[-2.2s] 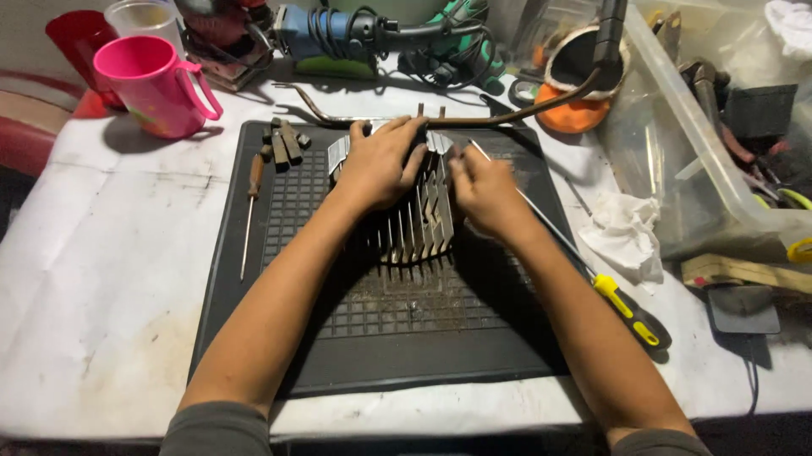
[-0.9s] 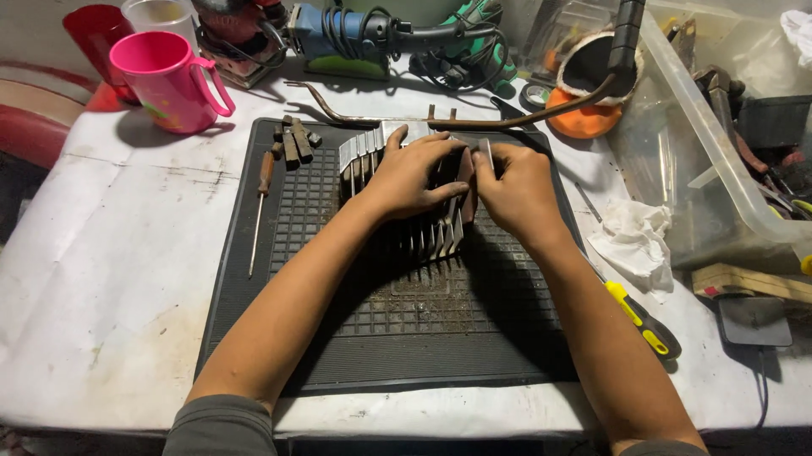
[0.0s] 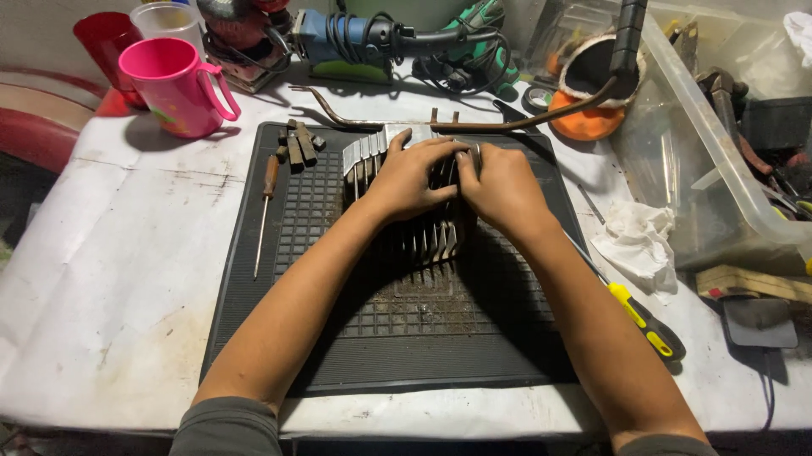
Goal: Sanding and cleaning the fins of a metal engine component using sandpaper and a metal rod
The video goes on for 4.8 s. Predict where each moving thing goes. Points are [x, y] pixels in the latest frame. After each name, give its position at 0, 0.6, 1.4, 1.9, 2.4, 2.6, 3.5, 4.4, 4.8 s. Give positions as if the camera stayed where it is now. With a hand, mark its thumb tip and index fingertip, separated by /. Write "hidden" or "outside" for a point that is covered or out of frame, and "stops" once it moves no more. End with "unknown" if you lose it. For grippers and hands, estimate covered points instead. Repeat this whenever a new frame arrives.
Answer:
sandpaper wrapped around a block: [471, 175] [472, 174] [470, 184] [473, 180] [470, 201] [469, 201] [473, 183] stops
left hand: [459, 194]/[465, 145] [429, 158]/[427, 106] [427, 149]/[428, 105] [427, 149]/[428, 107] [425, 148]/[426, 106] [425, 150]/[426, 107] [467, 200]/[465, 145] [460, 209]/[465, 158] [451, 212]/[424, 123]
right hand: [467, 156]/[478, 168] [467, 149]/[480, 164] [470, 150]/[477, 171] [471, 143]/[479, 164] [464, 170]/[477, 187] [461, 168]/[475, 185] [479, 152]/[481, 183] [460, 166]/[478, 181] [460, 151]/[474, 171]

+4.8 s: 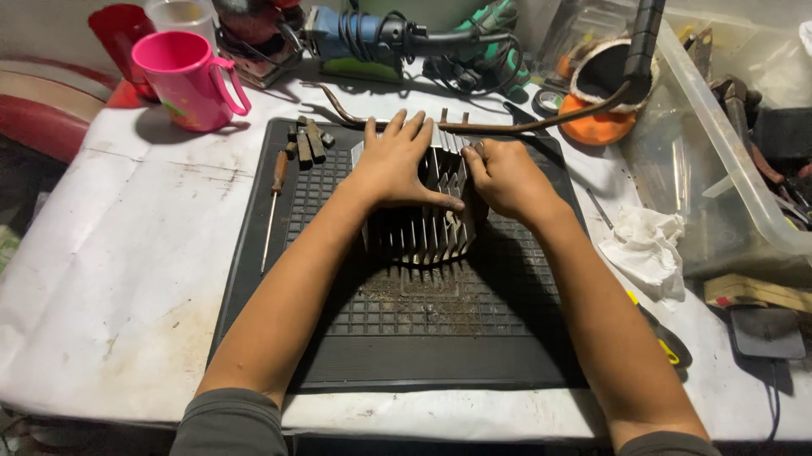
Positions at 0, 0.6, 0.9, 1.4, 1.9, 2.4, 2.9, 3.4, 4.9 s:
sandpaper wrapped around a block: [476, 184] [479, 189] [481, 199] [476, 182] [475, 192] [490, 253] [487, 263] [485, 250] [526, 256]
left hand: [459, 212]/[432, 123] [460, 215]/[436, 126] [461, 215]/[436, 127] [461, 183]/[437, 127] [456, 171]/[435, 127] [456, 170]/[435, 126] [457, 172]/[437, 126] [458, 172]/[437, 126] [449, 176]/[447, 131]
right hand: [469, 151]/[481, 171] [474, 155]/[491, 177] [477, 167]/[489, 188] [471, 152]/[484, 170] [470, 166]/[480, 179] [485, 221]/[501, 235] [479, 231]/[491, 245] [480, 213]/[486, 234] [532, 216]/[542, 240]

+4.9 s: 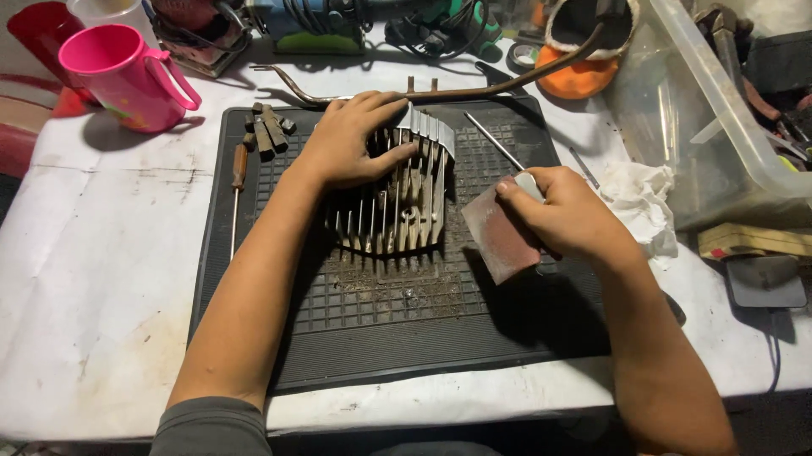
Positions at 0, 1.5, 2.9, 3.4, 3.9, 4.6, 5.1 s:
sandpaper wrapped around a block: [502, 231] [456, 232] [441, 227] [453, 221] [452, 213] [447, 221] [452, 221]
left hand: [413, 153]/[408, 103] [408, 147]/[390, 103] [409, 148]/[391, 103] [409, 147]/[389, 102] [406, 147]/[385, 103] stops
right hand: [506, 187]/[519, 212] [445, 252]/[460, 224] [456, 248]/[444, 182] [461, 252]/[467, 185] [456, 237]/[461, 174] [467, 241]/[448, 179] [468, 247]/[460, 185]

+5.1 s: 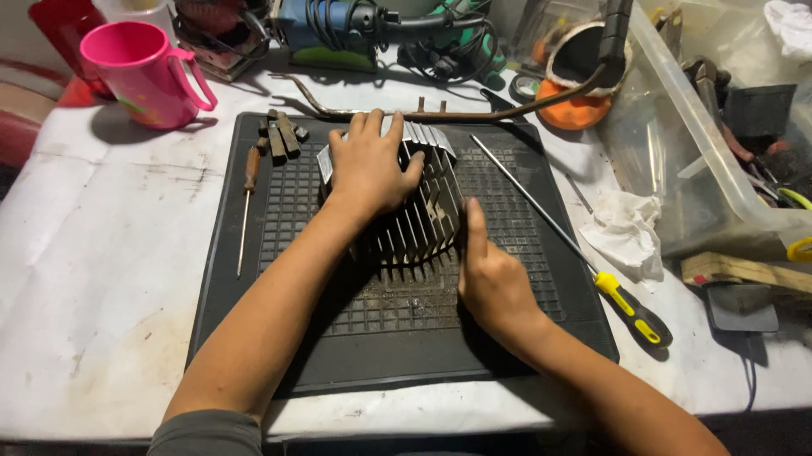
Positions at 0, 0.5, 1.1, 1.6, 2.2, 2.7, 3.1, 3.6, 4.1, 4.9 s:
sandpaper wrapped around a block: [464, 234] [474, 220] [474, 217] [460, 237] [473, 219] [478, 229] [494, 229] [509, 214] [480, 231] [475, 225]
right hand: [477, 260]/[475, 200] [469, 247]/[485, 187] [468, 243]/[486, 182] [479, 252]/[469, 197] [468, 246]/[483, 187] [475, 257]/[488, 193] [500, 266]/[507, 195] [499, 236]/[526, 168] [476, 259]/[498, 191] [468, 252]/[481, 190]

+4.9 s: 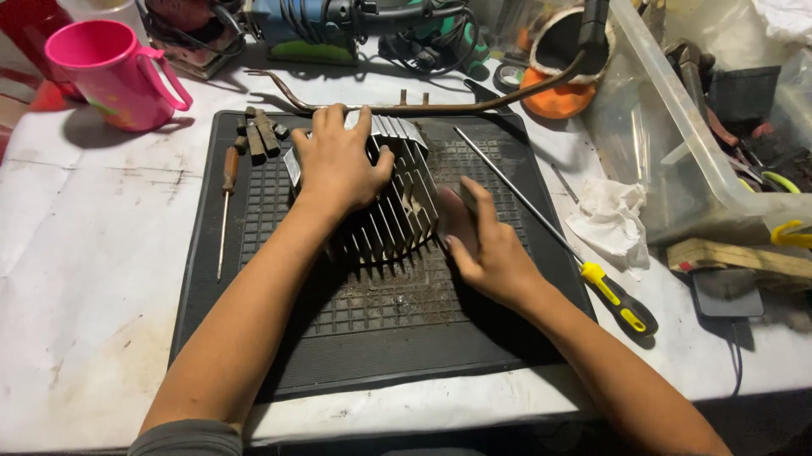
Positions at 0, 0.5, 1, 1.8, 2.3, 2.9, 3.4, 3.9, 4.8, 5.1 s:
sandpaper wrapped around a block: [457, 218] [451, 201] [459, 223] [489, 203] [449, 205] [438, 224] [442, 209] [449, 219] [444, 215] [442, 212]
right hand: [450, 246]/[461, 182] [448, 233]/[453, 172] [461, 252]/[457, 185] [485, 228]/[501, 156] [447, 236]/[451, 176] [461, 244]/[442, 188] [453, 229]/[448, 170] [466, 245]/[459, 182] [459, 236]/[450, 176] [457, 235]/[448, 174]

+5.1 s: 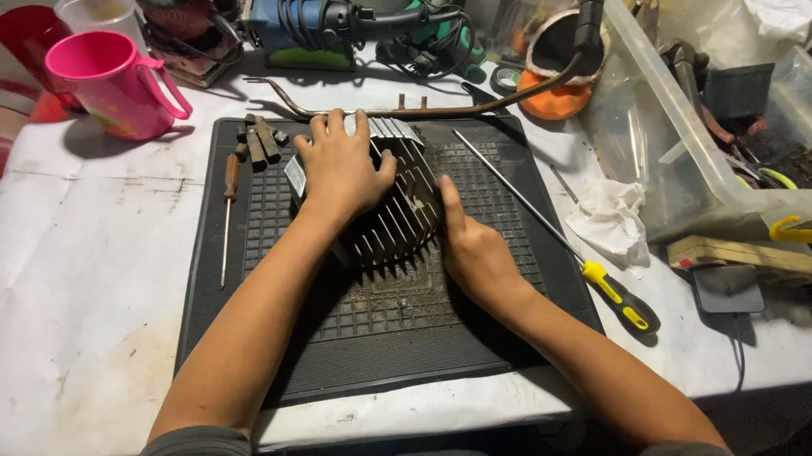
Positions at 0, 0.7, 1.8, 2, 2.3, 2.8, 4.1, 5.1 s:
sandpaper wrapped around a block: [443, 215] [447, 221] [488, 209] [484, 211] [471, 234] [446, 246] [450, 228] [452, 217]
left hand: [385, 161]/[360, 118] [384, 160]/[359, 117] [384, 165]/[378, 119] [382, 167]/[380, 122] [382, 168]/[380, 121] [382, 166]/[378, 122] [376, 157]/[361, 118] [373, 155]/[355, 118]
right hand: [459, 239]/[448, 178] [462, 245]/[453, 184] [480, 236]/[496, 169] [479, 235]/[493, 170] [466, 263]/[477, 190] [442, 271]/[459, 207] [452, 255]/[462, 195] [458, 244]/[463, 187]

